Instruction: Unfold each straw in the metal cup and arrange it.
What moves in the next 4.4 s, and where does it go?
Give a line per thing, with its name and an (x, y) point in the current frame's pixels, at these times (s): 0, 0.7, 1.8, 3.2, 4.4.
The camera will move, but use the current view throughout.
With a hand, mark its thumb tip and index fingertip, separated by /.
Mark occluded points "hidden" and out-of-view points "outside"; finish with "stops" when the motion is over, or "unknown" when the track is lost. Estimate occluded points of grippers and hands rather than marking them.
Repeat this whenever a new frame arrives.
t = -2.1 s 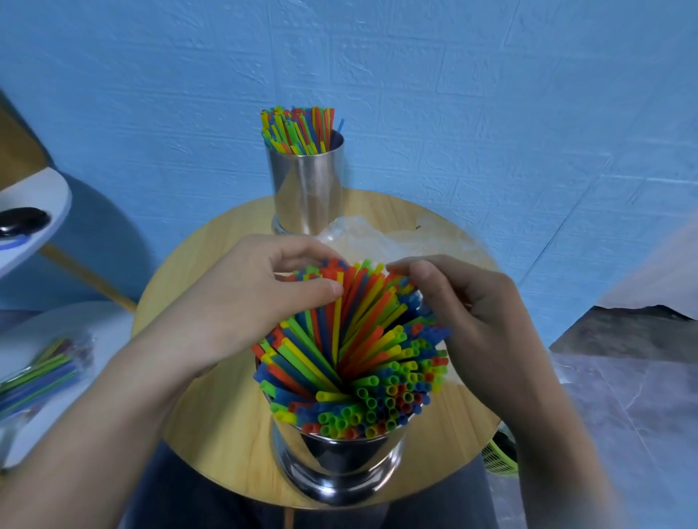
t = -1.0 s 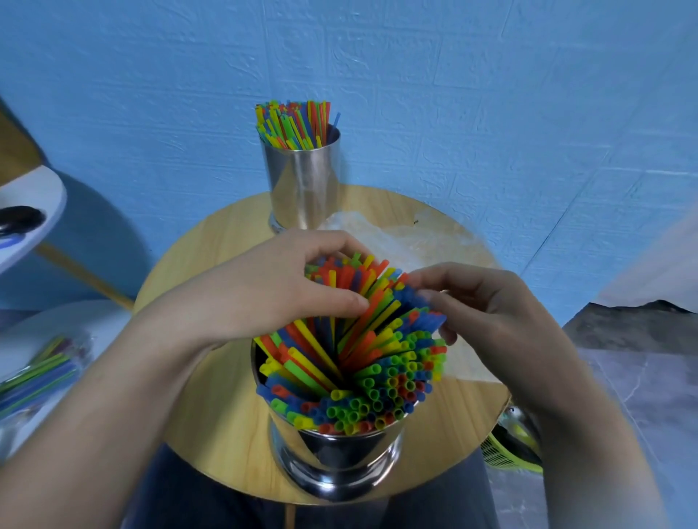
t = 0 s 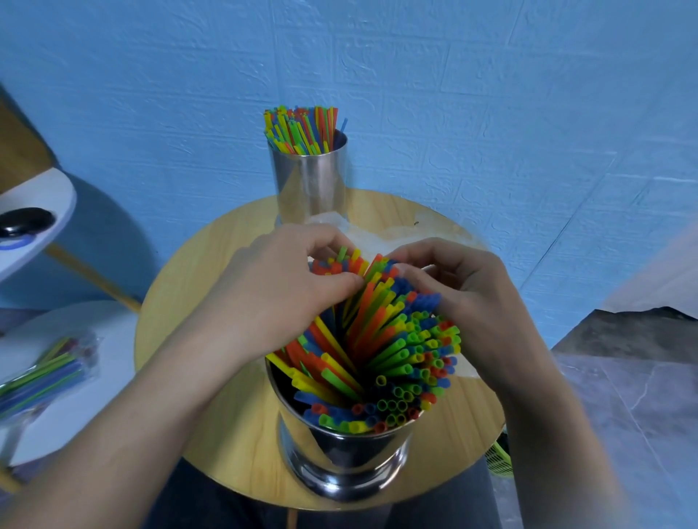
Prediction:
left hand: (374, 271)/(365, 261) (387, 265)/(385, 261) (391, 257)/(384, 246) (405, 285)/(380, 268) (384, 237)/(407, 211)
right hand: (397, 270)/(388, 270) (394, 267)/(394, 269) (401, 270)/(404, 272) (394, 279)/(395, 275) (419, 238)/(433, 216)

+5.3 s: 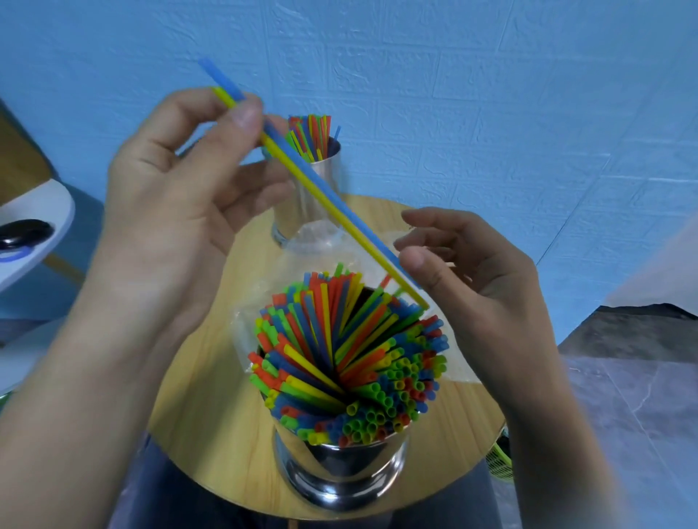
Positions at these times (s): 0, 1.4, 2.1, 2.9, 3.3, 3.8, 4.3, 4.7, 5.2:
green straw: hidden (348, 304) (283, 198) (372, 253) (480, 239) (389, 304) (365, 321) hidden hidden
yellow straw: hidden hidden hidden hidden hidden hidden hidden (348, 305) (363, 302)
left hand: (257, 119)/(248, 118) (364, 270)/(367, 268) (255, 133)/(269, 126) (275, 203)/(276, 205) (351, 268)/(359, 246) (361, 294)/(360, 285) (371, 297)/(368, 287) (379, 278)/(370, 271) (389, 271)/(390, 261)
right hand: (404, 254)/(401, 223) (402, 267)/(388, 298) (393, 282)/(383, 272) (414, 284)/(410, 275) (542, 209)/(518, 231) (409, 261)/(411, 276) (396, 272)/(386, 282) (401, 269)/(386, 286) (380, 289)/(377, 289)

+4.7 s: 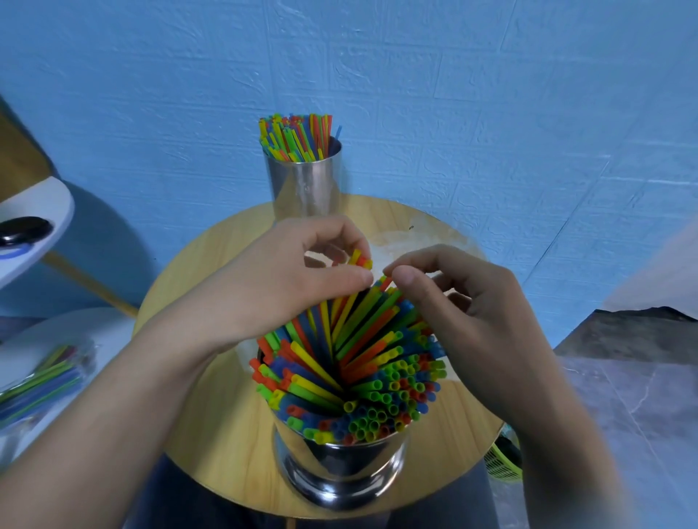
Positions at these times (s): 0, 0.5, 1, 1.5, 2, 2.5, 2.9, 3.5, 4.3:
yellow straw: (349, 304) (365, 301) (365, 303) (320, 209) (486, 253) (393, 295) hidden hidden hidden
left hand: (380, 278)/(371, 271) (391, 270)/(392, 260) (395, 274)/(397, 251) (234, 133)/(235, 137) (375, 284)/(368, 268) (353, 287)/(355, 273) (367, 276)/(373, 270) (371, 296)/(373, 271) (358, 289)/(358, 272)
right hand: (403, 268)/(387, 286) (382, 289)/(379, 288) (363, 294)/(381, 303) (378, 292)/(370, 271) (520, 217)/(494, 248) (402, 271)/(406, 236) (394, 275)/(383, 281) (404, 290)/(382, 293) (404, 291)/(387, 292)

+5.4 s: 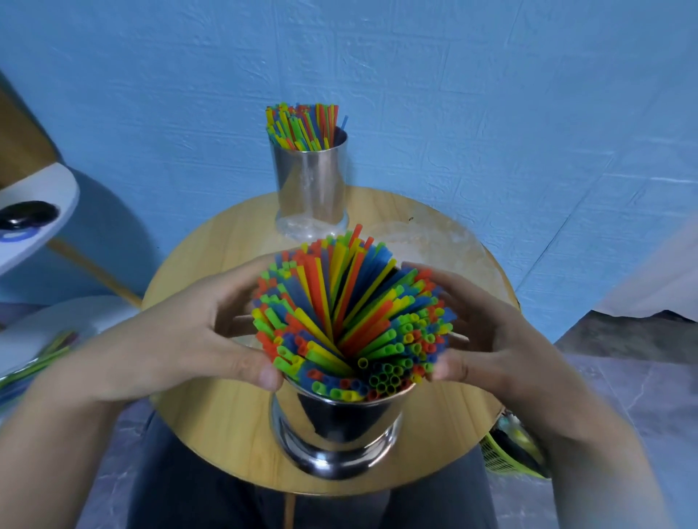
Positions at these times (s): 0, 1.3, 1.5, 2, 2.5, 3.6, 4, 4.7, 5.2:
metal cup of colorful straws: (341, 390) (353, 381) stops
red, green and blue straw bunch: hidden hidden hidden (369, 283) (372, 279) (372, 283) (374, 291) (383, 275) (343, 177)
left hand: (292, 377)/(299, 275) (381, 266)/(373, 250) (385, 262)/(367, 252) (392, 266)/(378, 258) (388, 253)/(387, 242) (402, 268)/(389, 247) (413, 269)/(384, 243) (416, 257)/(410, 251) (344, 130)/(356, 131)
right hand: (433, 386)/(402, 275) (397, 258)/(375, 262) (388, 258)/(375, 261) (385, 253)/(381, 259) (392, 255)/(394, 257) (398, 255)/(391, 258) (392, 260)/(386, 265) (392, 239)/(398, 243) (403, 244)/(400, 247)

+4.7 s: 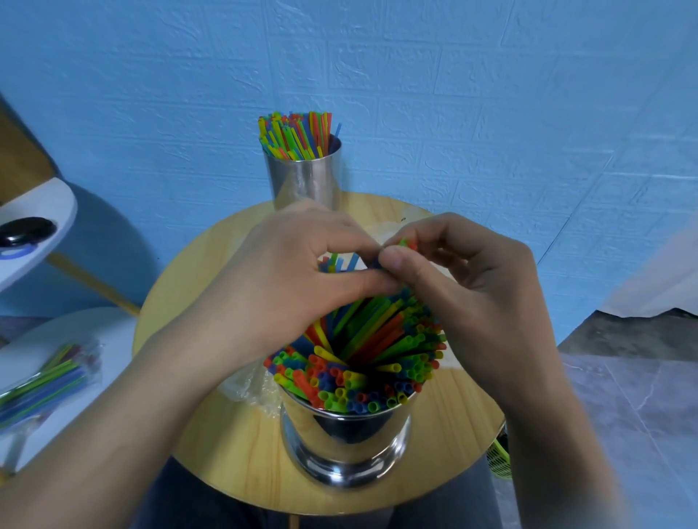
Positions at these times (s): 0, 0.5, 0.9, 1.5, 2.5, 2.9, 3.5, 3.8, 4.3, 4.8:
red, green and blue straw bunch: (373, 292) (327, 195) (312, 184) (385, 219) (404, 282) (388, 304) hidden hidden hidden hidden
red straw: hidden hidden hidden hidden (366, 294) (368, 296) (348, 244) (302, 170) (489, 244) (400, 296)
left hand: (406, 274)/(401, 265) (325, 147)/(338, 148) (246, 136)/(263, 142) (313, 226)/(313, 224) (380, 263)/(391, 255) (391, 261)/(391, 261) (364, 196)/(368, 183) (237, 100)/(233, 92) (346, 206)/(347, 195) (374, 273)/(375, 248)
right hand: (382, 254)/(387, 259) (393, 260)/(390, 263) (400, 260)/(397, 239) (466, 214)/(441, 202) (437, 222)/(408, 269) (402, 264)/(398, 271) (410, 254)/(396, 266) (411, 260)/(408, 234) (572, 194)/(532, 220) (415, 259)/(413, 231)

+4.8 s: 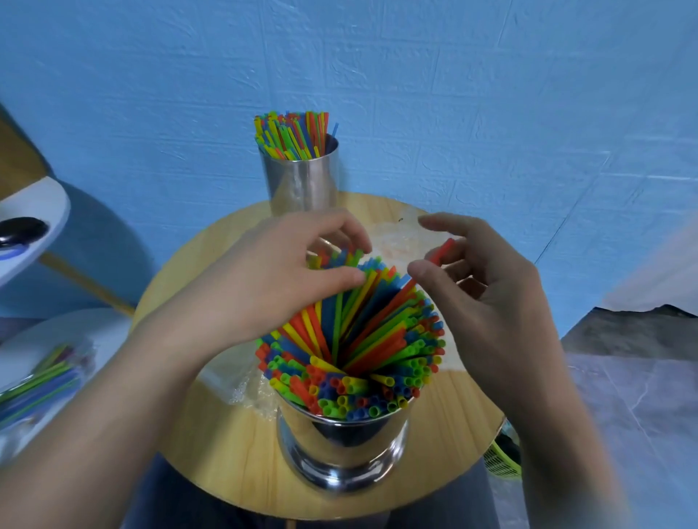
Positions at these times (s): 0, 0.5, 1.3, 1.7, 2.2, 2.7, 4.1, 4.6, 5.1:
red straw: hidden hidden (334, 180) (482, 230) (391, 294) (370, 321) hidden hidden hidden
blue straw: hidden hidden hidden hidden hidden hidden (358, 284) (318, 189) (508, 219)
left hand: (371, 276)/(373, 250) (385, 285)/(384, 261) (287, 138)/(292, 136) (370, 247)/(363, 223) (373, 282)/(374, 261) (379, 282)/(381, 270) (380, 246)/(393, 237) (260, 119)/(261, 112) (352, 240)/(362, 229)
right hand: (414, 262)/(411, 234) (387, 263)/(380, 277) (395, 261)/(394, 228) (570, 179)/(528, 206) (411, 262)/(396, 249) (393, 273)/(388, 276) (394, 274)/(393, 278) (396, 277)/(389, 249) (535, 196)/(519, 215)

